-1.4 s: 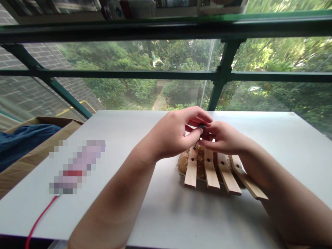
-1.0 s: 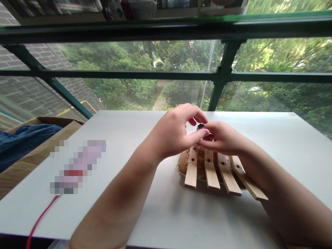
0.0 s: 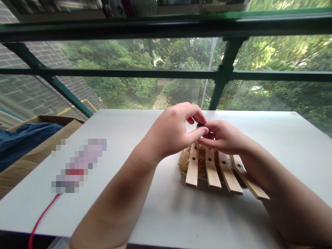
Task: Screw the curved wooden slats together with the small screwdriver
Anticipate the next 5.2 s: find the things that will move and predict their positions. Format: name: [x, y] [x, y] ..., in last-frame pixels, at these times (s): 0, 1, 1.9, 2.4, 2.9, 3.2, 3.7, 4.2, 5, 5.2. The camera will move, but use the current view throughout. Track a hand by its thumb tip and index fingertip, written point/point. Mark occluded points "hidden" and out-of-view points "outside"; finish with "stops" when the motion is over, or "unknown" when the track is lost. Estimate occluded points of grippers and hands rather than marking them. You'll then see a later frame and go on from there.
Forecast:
left hand: [203, 129]/[205, 126] [205, 129]/[206, 126] [198, 128]/[210, 128] [193, 126]/[205, 128] [192, 124]/[203, 126] [191, 126]/[203, 127] [192, 127]/[204, 126] [205, 128]/[205, 126] [196, 130]/[211, 130] [197, 132]/[209, 135]
right hand: [200, 141]/[204, 141] [199, 142]/[200, 140] [203, 143]/[194, 138] [198, 143]/[195, 137] [201, 141]/[197, 140] [199, 141]/[199, 139] [199, 143]/[197, 138] [201, 140]/[203, 141] [201, 142]/[195, 139] [200, 143]/[193, 138]

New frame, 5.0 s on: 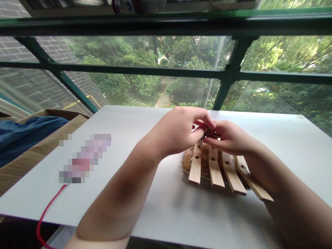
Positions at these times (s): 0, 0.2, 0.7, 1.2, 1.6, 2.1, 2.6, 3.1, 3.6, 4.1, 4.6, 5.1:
left hand: [202, 129]/[216, 130] [203, 131]/[215, 134] [207, 128]/[215, 126] [205, 126]/[221, 127] [211, 127]/[217, 127] [203, 123]/[215, 125] [200, 121]/[215, 120] [199, 137]/[201, 137] [199, 137]/[198, 135] [200, 138]/[197, 135] [199, 140]/[200, 136] [202, 120]/[202, 118]
right hand: [205, 141]/[199, 138] [204, 142]/[197, 136] [205, 142]/[205, 140] [208, 141]/[202, 139] [203, 141]/[205, 138] [211, 137]/[201, 128] [208, 135]/[201, 128] [204, 137]/[204, 135] [208, 139]/[203, 128] [204, 139]/[209, 133] [203, 138]/[203, 136] [202, 139]/[203, 137]

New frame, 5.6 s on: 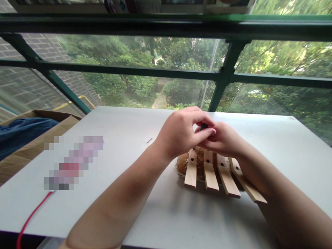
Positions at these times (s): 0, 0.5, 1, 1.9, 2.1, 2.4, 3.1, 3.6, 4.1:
small black screwdriver: [203, 130] [200, 134] [201, 137] [198, 133] [195, 137] [197, 138] [201, 135] [197, 138] [200, 136]
left hand: [211, 129]/[214, 127] [204, 133]/[216, 129] [202, 131]/[213, 130] [205, 131]/[203, 130] [202, 130]/[199, 129] [204, 133]/[203, 132] [205, 137]/[216, 135] [199, 128]/[205, 129] [204, 130]/[205, 131]

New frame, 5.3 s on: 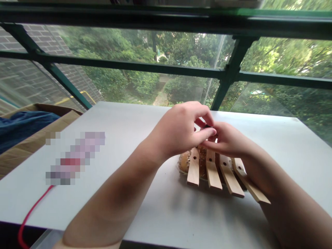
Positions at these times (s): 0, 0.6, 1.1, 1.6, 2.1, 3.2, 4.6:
left hand: [210, 130]/[214, 129] [206, 133]/[221, 133] [208, 130]/[218, 120] [209, 131]/[222, 130] [209, 129]/[215, 129] [208, 128]/[212, 128] [127, 127]/[133, 124]

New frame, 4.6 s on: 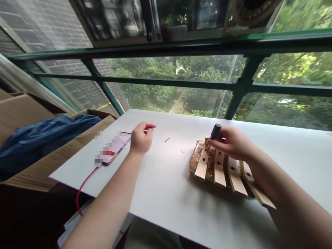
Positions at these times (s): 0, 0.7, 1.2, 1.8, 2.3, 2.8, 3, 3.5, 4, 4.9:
small black screwdriver: [214, 135] [250, 124] [254, 183] [263, 191] [266, 181] [239, 147] [226, 140] [216, 140] [212, 142] [212, 138]
small metal screw: [167, 140] [165, 142] [171, 150] [174, 152] [174, 153] [176, 152] stops
left hand: [151, 129]/[155, 127] [164, 143]/[164, 144] [170, 145]/[170, 148] [173, 148]/[174, 148] [176, 152]/[174, 154] stops
right hand: [208, 143]/[211, 143] [237, 136]/[235, 128] [242, 185]/[234, 172] [251, 191]/[246, 180] [254, 183]/[244, 171] [228, 150]/[230, 142] [217, 144]/[223, 138] [210, 142]/[215, 138] [210, 147]/[212, 144] [203, 142]/[214, 142]

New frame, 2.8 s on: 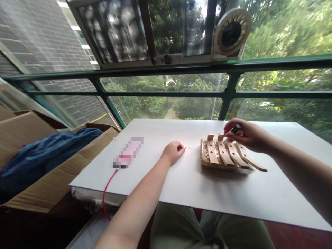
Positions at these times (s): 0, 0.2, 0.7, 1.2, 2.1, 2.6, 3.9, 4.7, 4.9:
small black screwdriver: [232, 132] [223, 129] [216, 131] [214, 133] [213, 131] [211, 134] [249, 127] [244, 147] [242, 146]
left hand: [183, 149]/[183, 150] [184, 149]/[183, 150] [185, 150]/[184, 150] [185, 149]/[183, 150] [185, 149]/[183, 150] [183, 152]/[186, 149] [184, 149]/[185, 151] [205, 134]/[202, 132] [205, 144]/[202, 142]
right hand: [225, 135]/[226, 131] [218, 133]/[221, 128] [212, 133]/[215, 130] [213, 137]/[214, 135] [207, 135]/[214, 135] [208, 136]/[208, 132] [253, 124]/[255, 127] [255, 146]/[250, 144] [252, 146]/[248, 143]

